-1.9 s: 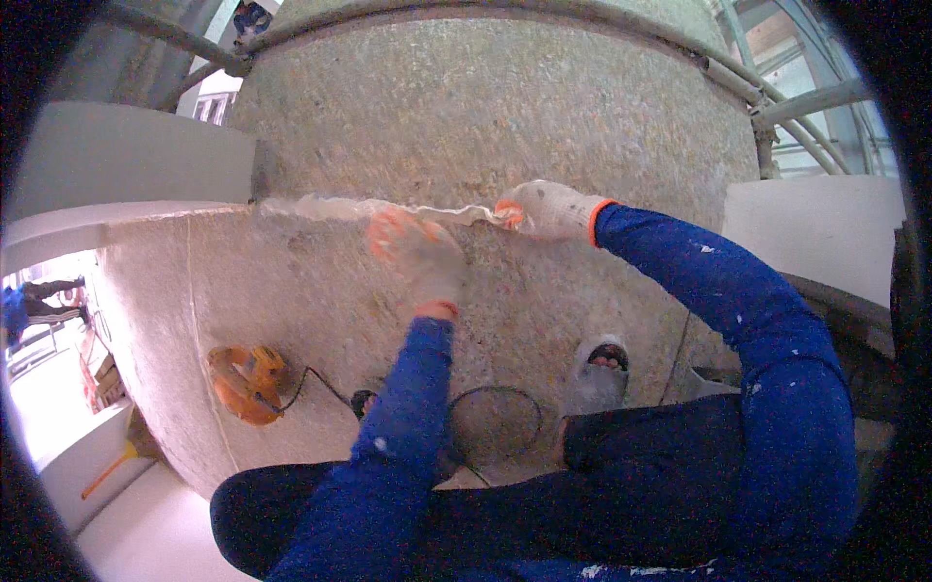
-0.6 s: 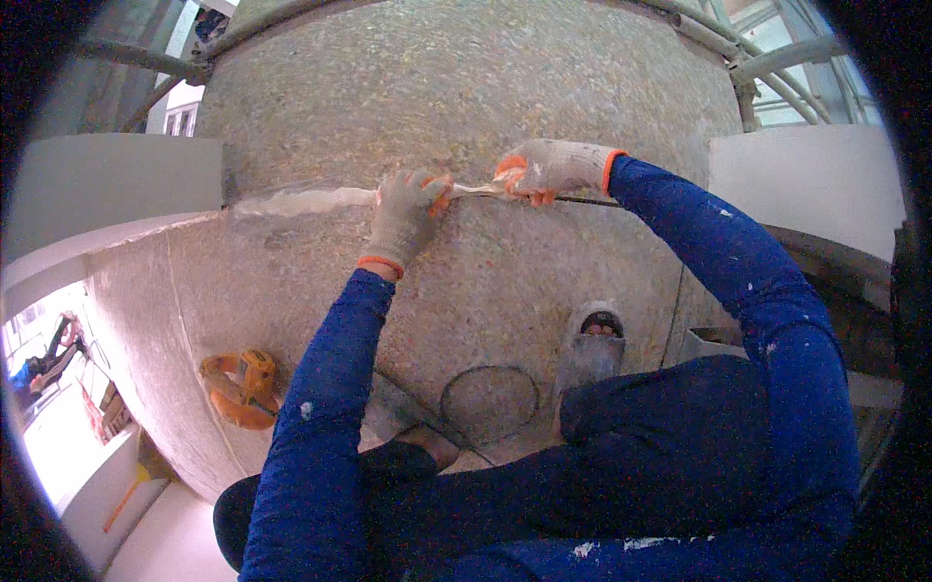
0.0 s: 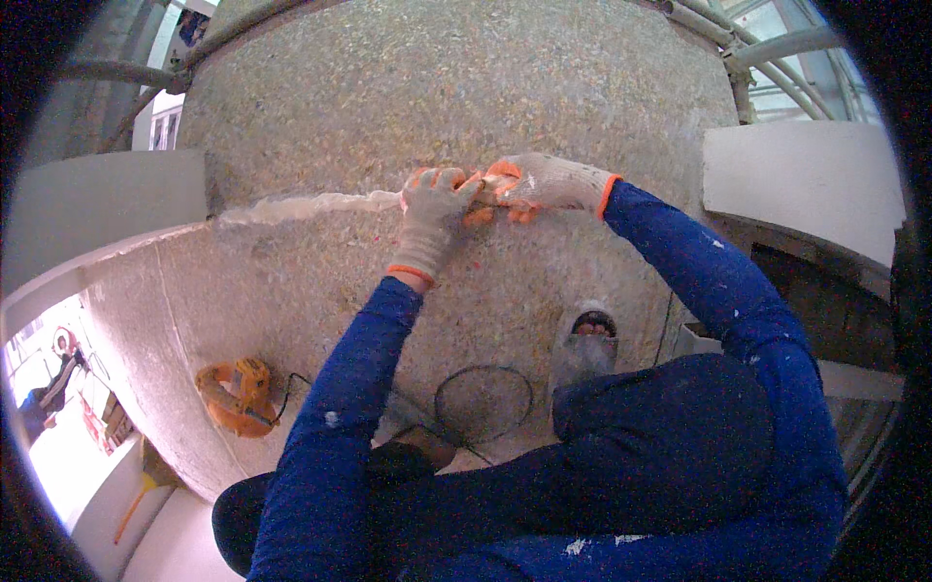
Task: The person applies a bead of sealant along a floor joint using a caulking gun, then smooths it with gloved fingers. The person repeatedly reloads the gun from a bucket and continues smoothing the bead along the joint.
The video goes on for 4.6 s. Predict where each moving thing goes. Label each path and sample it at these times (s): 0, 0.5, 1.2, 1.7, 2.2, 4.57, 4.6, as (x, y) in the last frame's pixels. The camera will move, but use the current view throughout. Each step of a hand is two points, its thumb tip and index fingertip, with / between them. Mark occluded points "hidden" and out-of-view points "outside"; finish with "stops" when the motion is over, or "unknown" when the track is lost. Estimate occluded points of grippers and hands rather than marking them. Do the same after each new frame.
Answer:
long strip of beige putty: (484, 186) (440, 192) (495, 197) (512, 200) (506, 193) (564, 201) (570, 201)
left hand: (476, 206)/(477, 177) (538, 214)/(520, 158) (468, 191)/(478, 165) (484, 201)/(498, 178) (487, 199)/(495, 181) (540, 215)/(547, 196) (547, 217)/(553, 197)
right hand: (492, 196)/(484, 187) (521, 181)/(508, 171) (518, 210)/(527, 190) (531, 206)/(527, 190) (537, 212)/(545, 196) (596, 207)/(594, 188) (591, 210)/(589, 191)

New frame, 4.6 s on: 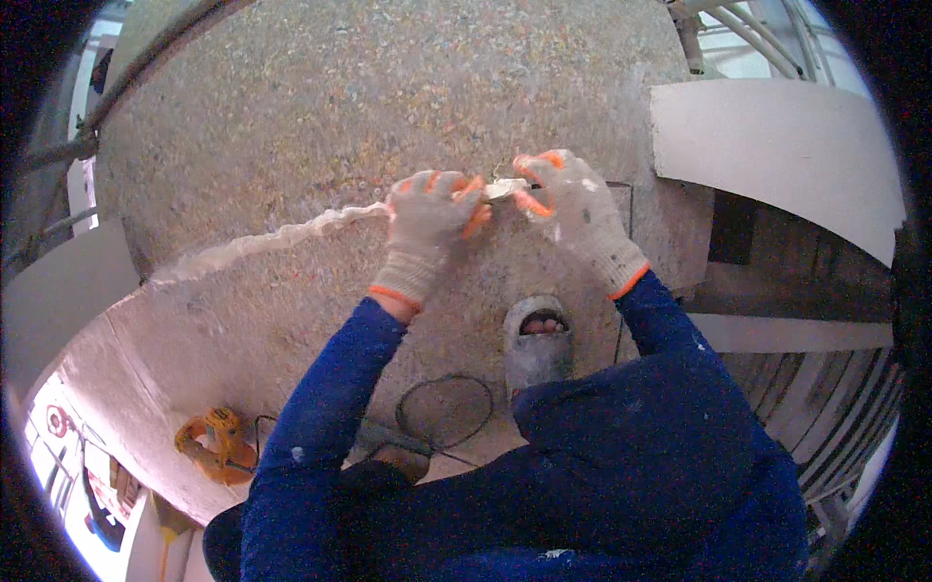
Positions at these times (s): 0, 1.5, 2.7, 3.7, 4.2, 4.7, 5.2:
long strip of beige putty: (498, 189) (530, 179) (446, 197) (439, 199) (452, 197) (380, 205) (317, 218)
left hand: (475, 210)/(478, 188) (507, 197)/(510, 175) (543, 188)/(540, 179) (534, 190)/(540, 176) (555, 189)/(559, 175) (484, 211)/(484, 188) (316, 233)/(311, 214)
right hand: (524, 195)/(519, 175) (560, 194)/(559, 170) (593, 186)/(588, 169) (589, 187)/(585, 169) (580, 187)/(580, 174) (554, 186)/(551, 168) (331, 220)/(334, 208)

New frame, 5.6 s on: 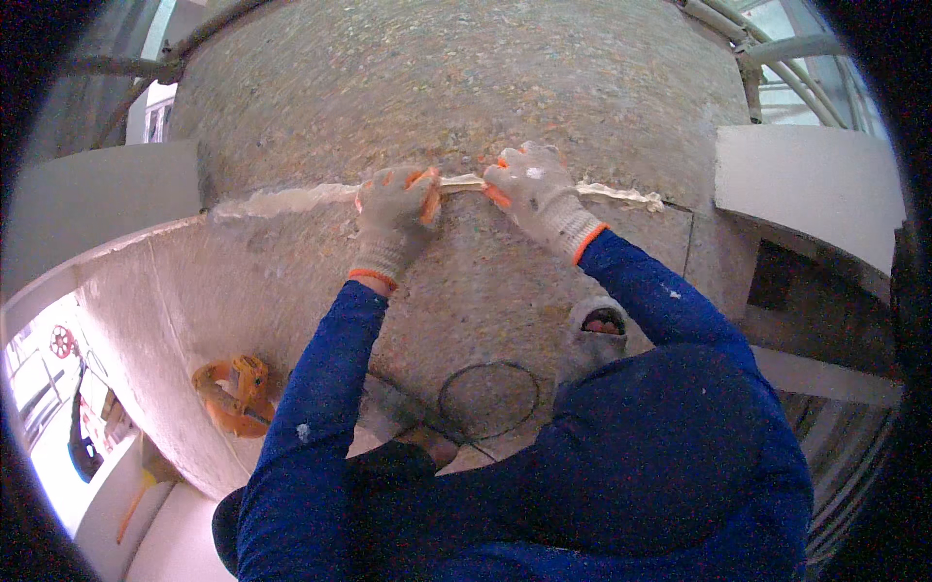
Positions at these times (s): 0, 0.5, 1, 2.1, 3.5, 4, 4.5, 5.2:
long strip of beige putty: (459, 183) (503, 184) (529, 193) (477, 199) (503, 202) (507, 204) (422, 170) (422, 170)
left hand: (437, 195)/(442, 174) (487, 199)/(489, 170) (510, 200)/(514, 174) (586, 206)/(596, 185) (619, 212)/(625, 193) (623, 216)/(641, 196) (459, 66)/(448, 13) outside
right hand: (487, 191)/(498, 184) (533, 194)/(535, 180) (569, 201)/(567, 180) (620, 205)/(623, 192) (657, 214)/(658, 198) (711, 221)/(693, 199) (741, 142)/(699, 110) (192, 354)/(223, 374)

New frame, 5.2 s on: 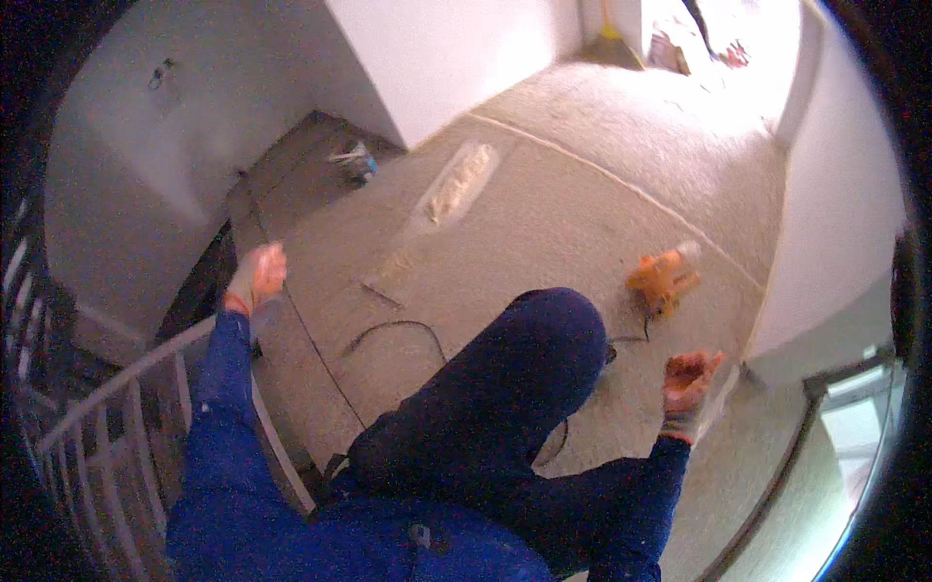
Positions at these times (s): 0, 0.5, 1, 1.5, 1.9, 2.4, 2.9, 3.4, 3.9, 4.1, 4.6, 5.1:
small paint-stained bucket: (357, 163) (357, 163) (357, 163) (354, 163) (352, 173) (398, 155) (524, 194) (524, 197) (514, 178) stops
black power cord: (564, 432) (564, 432) (564, 432) (564, 432) (564, 432) (512, 444) (594, 441) (671, 223) (646, 306) (589, 253) stops
left hand: (276, 244)/(285, 247) (294, 279)/(314, 286) (313, 196)/(329, 201) (314, 157)/(328, 161) (317, 142)/(329, 143) (352, 108)/(367, 116) (494, 138)/(501, 147) (511, 166)/(515, 178) (494, 185)/(499, 182) (483, 203)/(486, 196) (441, 237)/(418, 221) (437, 243)/(433, 225)
right hand: (724, 359)/(705, 363) (666, 349)/(640, 359) (640, 373)/(619, 381) (661, 403)/(643, 404) (615, 435)/(614, 452) (504, 401)/(516, 427) (575, 427)/(584, 439) (709, 161)/(722, 172) (597, 233)/(605, 229) (530, 198)/(536, 197) (535, 233)/(541, 238) (533, 223)/(537, 228)

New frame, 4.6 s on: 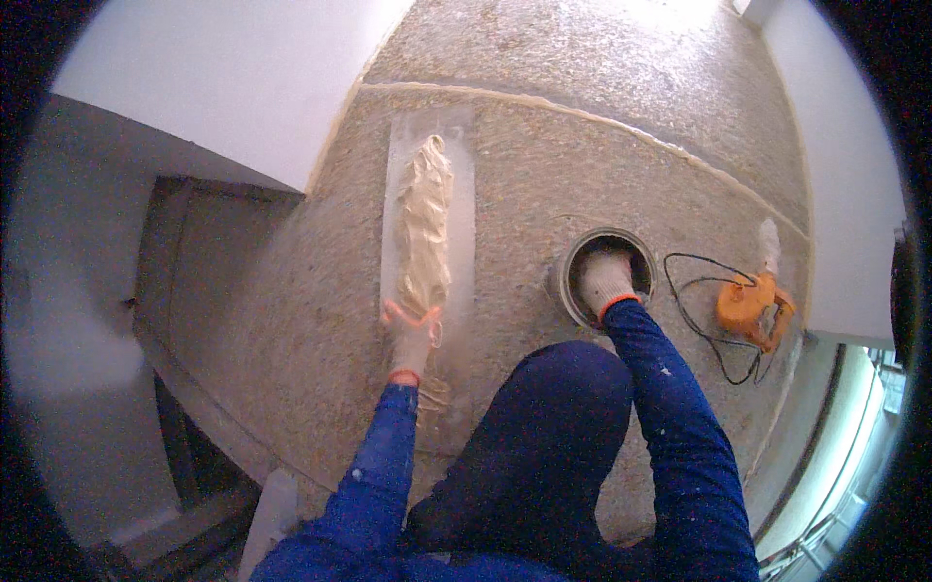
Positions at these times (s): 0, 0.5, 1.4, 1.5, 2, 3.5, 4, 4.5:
small lump of beige putty: hidden hidden (415, 300) (403, 308) (433, 293) hidden (726, 332) (784, 566)
left hand: (435, 314)/(385, 300) (431, 320)/(409, 295) (423, 301)/(412, 288) (409, 307)/(404, 296) (407, 283)/(438, 275) (575, 255)/(582, 245) (742, 338)/(736, 315) (793, 566)/(784, 565)
right hand: (587, 276)/(593, 275) (593, 278)/(595, 277) (592, 281)/(594, 282) (588, 281)/(591, 277) (596, 270)/(591, 255) (584, 253)/(586, 246) (760, 377)/(743, 364) (777, 571)/(792, 560)

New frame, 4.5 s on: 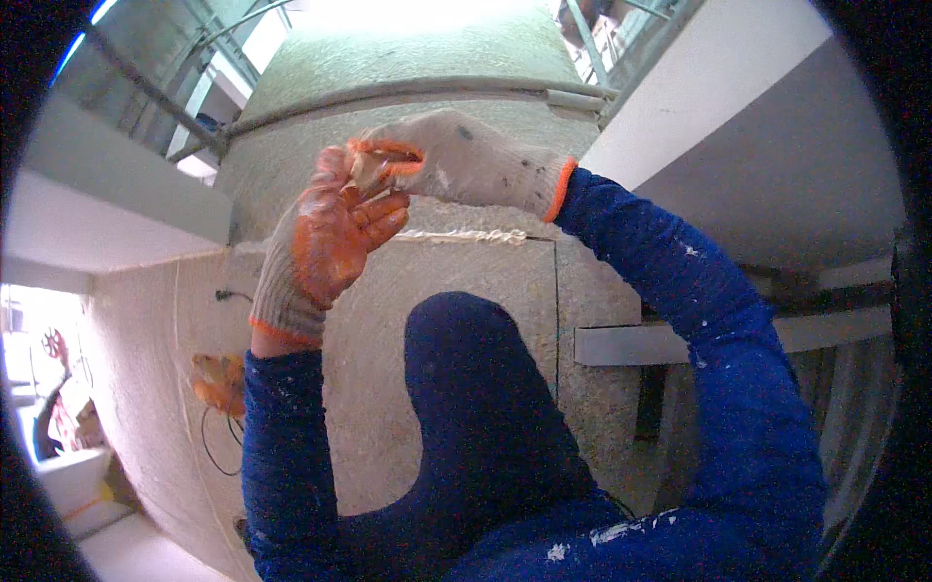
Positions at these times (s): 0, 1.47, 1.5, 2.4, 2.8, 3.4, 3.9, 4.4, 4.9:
small lump of beige putty: (367, 172) (540, 268) (538, 265) (543, 248) (537, 245) (526, 242) (519, 241) (503, 242) (499, 242)
left hand: (345, 160)/(377, 161) (539, 269)/(539, 269) (538, 268)/(538, 268) (527, 241)/(524, 243) (524, 242)/(521, 243) (516, 243)/(512, 231) (510, 241)/(509, 232) (485, 254)/(485, 241) (489, 251)/(488, 240)
right hand: (381, 188)/(358, 150) (540, 263)/(537, 268) (540, 260)/(537, 266) (556, 253)/(559, 246) (553, 247)/(556, 244) (541, 242)/(544, 240) (530, 240)/(532, 236) (520, 240)/(520, 238) (515, 240)/(517, 238)

